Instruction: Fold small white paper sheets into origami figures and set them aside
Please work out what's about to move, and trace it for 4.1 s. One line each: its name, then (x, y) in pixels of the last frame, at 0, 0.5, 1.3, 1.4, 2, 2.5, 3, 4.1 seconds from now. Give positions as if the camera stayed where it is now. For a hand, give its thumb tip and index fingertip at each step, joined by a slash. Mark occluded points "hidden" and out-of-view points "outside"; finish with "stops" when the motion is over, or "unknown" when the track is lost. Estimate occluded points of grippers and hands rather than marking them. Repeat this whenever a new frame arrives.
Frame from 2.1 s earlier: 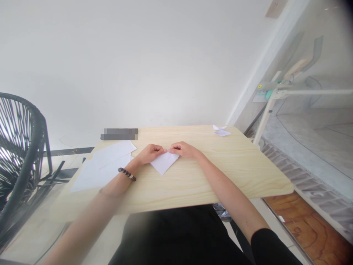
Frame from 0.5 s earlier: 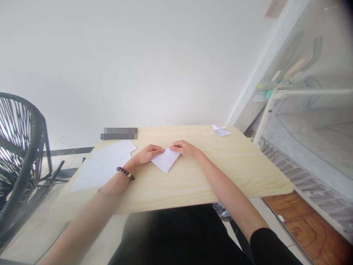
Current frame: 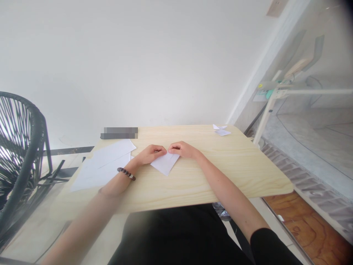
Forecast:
right hand: (170, 152)/(170, 155) (170, 152)/(170, 154) (172, 146)/(174, 150) (173, 146)/(175, 150) (174, 143)/(179, 149) (174, 144)/(178, 149) stops

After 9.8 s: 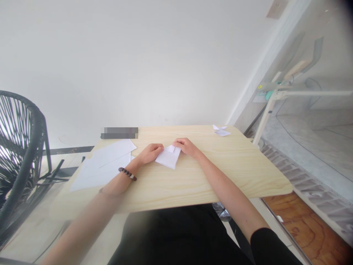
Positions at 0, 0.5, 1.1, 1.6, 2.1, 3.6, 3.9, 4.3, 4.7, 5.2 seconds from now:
folded white origami paper: (169, 157) (169, 156) (170, 155) (172, 154) (172, 151) (170, 145) (169, 143) stops
left hand: (164, 149)/(161, 155) (163, 150)/(162, 155) (160, 149)/(166, 146) (164, 150)/(168, 149) (165, 149)/(168, 149) (164, 150)/(168, 147) (165, 150)/(168, 145) (166, 151)/(168, 146) (166, 152)/(169, 146) (167, 153)/(170, 149)
right hand: (174, 145)/(175, 149) (174, 145)/(176, 149) (175, 143)/(177, 148) (176, 142)/(176, 146) (176, 142)/(175, 146) (175, 144)/(172, 142) (172, 149)/(171, 149) (173, 149)/(172, 147) (175, 144)/(174, 146) (175, 142)/(178, 144)

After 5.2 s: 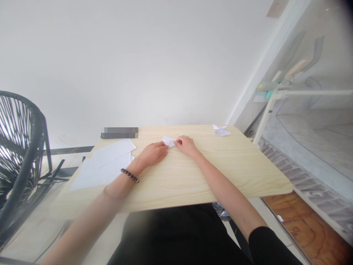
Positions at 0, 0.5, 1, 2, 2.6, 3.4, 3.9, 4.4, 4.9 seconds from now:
right hand: (175, 142)/(178, 144) (175, 142)/(178, 144) (175, 143)/(177, 144) (176, 146)/(177, 140) (180, 144)/(178, 139) (174, 148)/(176, 143) (173, 148)/(176, 143) (172, 149)/(176, 143) (182, 146)/(177, 141)

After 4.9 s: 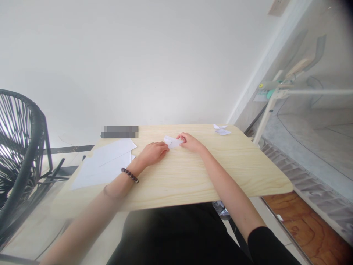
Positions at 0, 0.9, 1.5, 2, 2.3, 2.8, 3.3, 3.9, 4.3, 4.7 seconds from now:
right hand: (182, 145)/(178, 140) (173, 148)/(177, 141) (172, 148)/(177, 141) (181, 145)/(177, 140) (184, 145)/(177, 140) (174, 147)/(177, 142) (182, 145)/(177, 140) (178, 146)/(177, 141) stops

